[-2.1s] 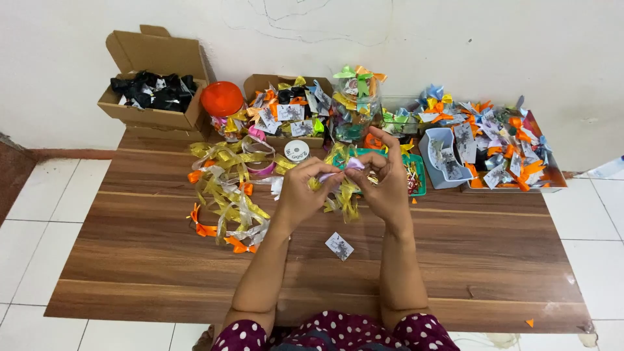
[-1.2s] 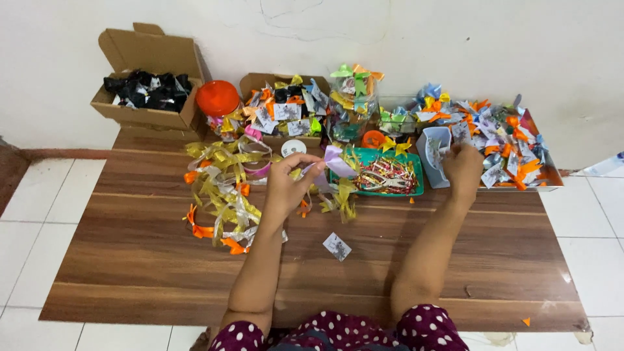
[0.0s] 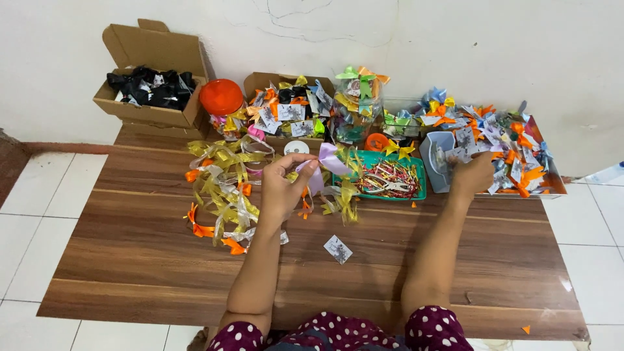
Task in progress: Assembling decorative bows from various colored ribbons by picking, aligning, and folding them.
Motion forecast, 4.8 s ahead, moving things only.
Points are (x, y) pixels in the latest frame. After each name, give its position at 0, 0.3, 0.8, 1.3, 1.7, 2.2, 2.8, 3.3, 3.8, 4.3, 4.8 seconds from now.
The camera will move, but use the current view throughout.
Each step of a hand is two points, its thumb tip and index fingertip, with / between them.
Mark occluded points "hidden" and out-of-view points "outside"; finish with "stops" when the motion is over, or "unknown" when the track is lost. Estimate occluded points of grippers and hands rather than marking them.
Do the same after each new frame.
lavender ribbon bow: (323, 164) (323, 164) (320, 164) (325, 169) (336, 177) (337, 179) (347, 180) (342, 177) (342, 183) (346, 188) (338, 187)
small printed paper tag: (456, 155) (463, 153) (449, 145) (376, 179) (334, 204) (331, 200) (336, 198) (336, 197) (337, 201) (346, 203) (342, 200)
left hand: (317, 163)/(317, 159) (317, 162)/(317, 159) (314, 162)/(314, 159) (319, 166)/(319, 163) (334, 183)/(332, 176) (335, 182)/(333, 180) (340, 189)/(342, 183) (340, 184)/(338, 179) (340, 187)/(342, 182) (344, 193)/(346, 189) (340, 188)/(340, 185)
right hand: (453, 159)/(476, 159) (473, 159)/(474, 157) (453, 152)/(461, 146) (380, 177)/(378, 174) (343, 191)/(339, 181) (348, 193)/(348, 178) (350, 180)/(360, 163) (350, 184)/(351, 176) (343, 187)/(345, 188) (352, 182)/(351, 182) (361, 182)/(346, 187)

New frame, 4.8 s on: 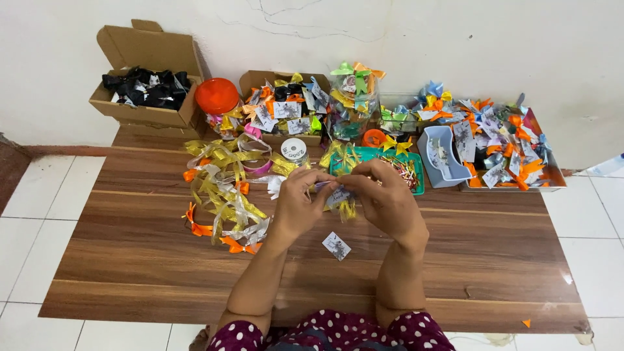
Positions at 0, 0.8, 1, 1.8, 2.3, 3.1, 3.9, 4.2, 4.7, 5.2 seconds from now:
lavender ribbon bow: (333, 184) (345, 176) (347, 176) (342, 166) (331, 167) (321, 161) (269, 89) (267, 84) stops
small printed paper tag: (337, 197) (339, 189) (342, 190) (340, 186) (332, 184) (323, 182) (278, 90) stops
silver sheer ribbon: hidden hidden hidden hidden hidden hidden (271, 188) (271, 188) (284, 202) (297, 217)
left hand: (336, 185)/(336, 182) (340, 181)/(340, 180) (344, 185)/(345, 180) (340, 172)/(337, 161) (332, 166)/(331, 166) (322, 161)/(321, 162) (250, 147)/(250, 139) (258, 146)/(258, 139) (279, 148)/(283, 145) (296, 152)/(301, 150)
right hand: (355, 178)/(341, 184) (353, 182)/(356, 152) (354, 178)/(354, 154) (351, 176)/(356, 146) (343, 180)/(347, 145) (343, 174)/(341, 142) (285, 98)/(283, 83) (308, 129)/(307, 120) (305, 181)/(301, 165) (297, 186)/(300, 182)

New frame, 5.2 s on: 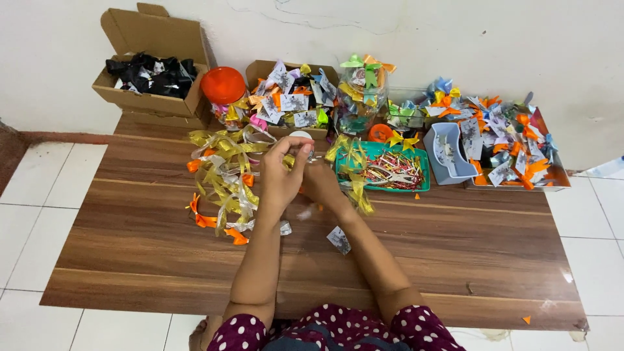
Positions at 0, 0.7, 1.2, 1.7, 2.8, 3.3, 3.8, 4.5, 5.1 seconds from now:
orange ribbon bow: (304, 189) (306, 187) (349, 163) (369, 189) (366, 187) (369, 178) (366, 177) stops
silver sheer ribbon: (305, 212) (304, 209) (331, 224) stops
left hand: (309, 145)/(314, 144) (308, 146)/(311, 146) (330, 168)/(332, 161) (346, 188)/(349, 178) (350, 190)/(353, 181) (358, 185)/(356, 174) (352, 176)/(351, 167) (348, 181)/(351, 178) (352, 179)/(352, 180)
right hand: (303, 180)/(306, 176) (306, 192)/(304, 169) (343, 166)/(354, 154) (348, 192)/(368, 160) (353, 186)/(384, 148) (361, 178)/(397, 137) (355, 177)/(390, 132) (362, 180)/(391, 132) (358, 181)/(382, 134)

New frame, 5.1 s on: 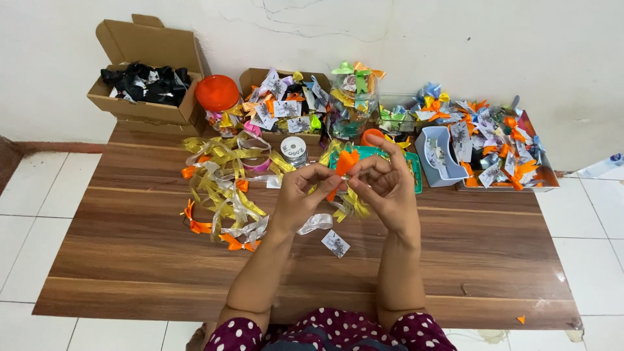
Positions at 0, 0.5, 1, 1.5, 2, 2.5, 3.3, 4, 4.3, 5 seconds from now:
left hand: (343, 179)/(343, 180) (341, 178)/(340, 174) (347, 177)/(343, 174) (336, 168)/(332, 165) (336, 170)/(332, 165) (337, 173)/(334, 171) (334, 170)/(330, 169) (333, 170)/(330, 170) (339, 172)/(336, 174) (346, 181)/(339, 153)
right hand: (349, 181)/(370, 134) (347, 176)/(355, 156) (364, 167)/(364, 172) (337, 187)/(358, 144) (338, 189)/(367, 150) (345, 184)/(353, 159) (348, 171)/(355, 151) (341, 179)/(370, 139) (339, 177)/(369, 136) (353, 168)/(357, 158)

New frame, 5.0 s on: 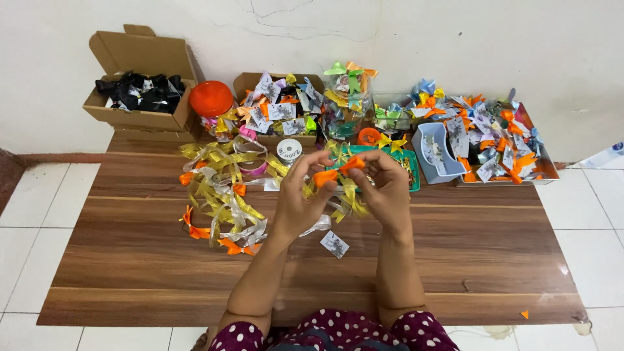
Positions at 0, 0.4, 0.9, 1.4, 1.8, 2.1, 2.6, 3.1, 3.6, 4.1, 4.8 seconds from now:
orange ribbon bow: (339, 171) (336, 172) (342, 194) (344, 189) (327, 168) (332, 174) (335, 181) (329, 172) (318, 166) (325, 174) (337, 185)
left hand: (339, 183)/(332, 155) (334, 174)/(333, 176) (340, 192)/(339, 191) (344, 190)/(344, 187) (322, 172)/(324, 175) (329, 177)/(328, 179) (331, 177)/(333, 180) (325, 169)/(326, 174) (314, 162)/(319, 167) (323, 171)/(323, 173) (333, 183)/(333, 184)
right hand: (347, 169)/(350, 159) (335, 181)/(350, 146) (349, 180)/(361, 145) (355, 188)/(369, 145) (343, 180)/(331, 178) (332, 185)/(355, 160) (335, 182)/(363, 146) (329, 180)/(354, 137) (323, 185)/(342, 147) (333, 183)/(353, 141) (337, 182)/(361, 140)

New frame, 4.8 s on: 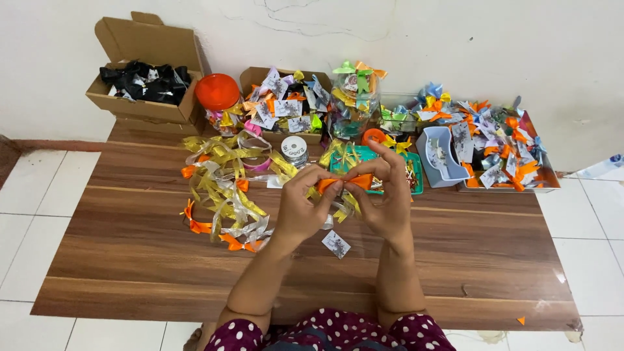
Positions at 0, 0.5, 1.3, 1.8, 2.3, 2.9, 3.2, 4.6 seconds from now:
orange ribbon bow: (344, 183) (342, 179) (340, 175) (330, 172) (332, 166) (328, 169) (325, 165) (329, 170)
left hand: (340, 182)/(340, 183) (340, 181)/(340, 184) (340, 178)/(338, 171) (330, 170)/(330, 169) (332, 167)/(331, 166) (336, 168)/(331, 166) (333, 165)/(328, 167) (333, 166)/(326, 164)
right hand: (344, 181)/(371, 140) (343, 177)/(372, 142) (338, 181)/(388, 124) (329, 183)/(366, 130) (347, 170)/(372, 130) (340, 171)/(375, 130) (335, 179)/(368, 137) (334, 194)/(356, 141)

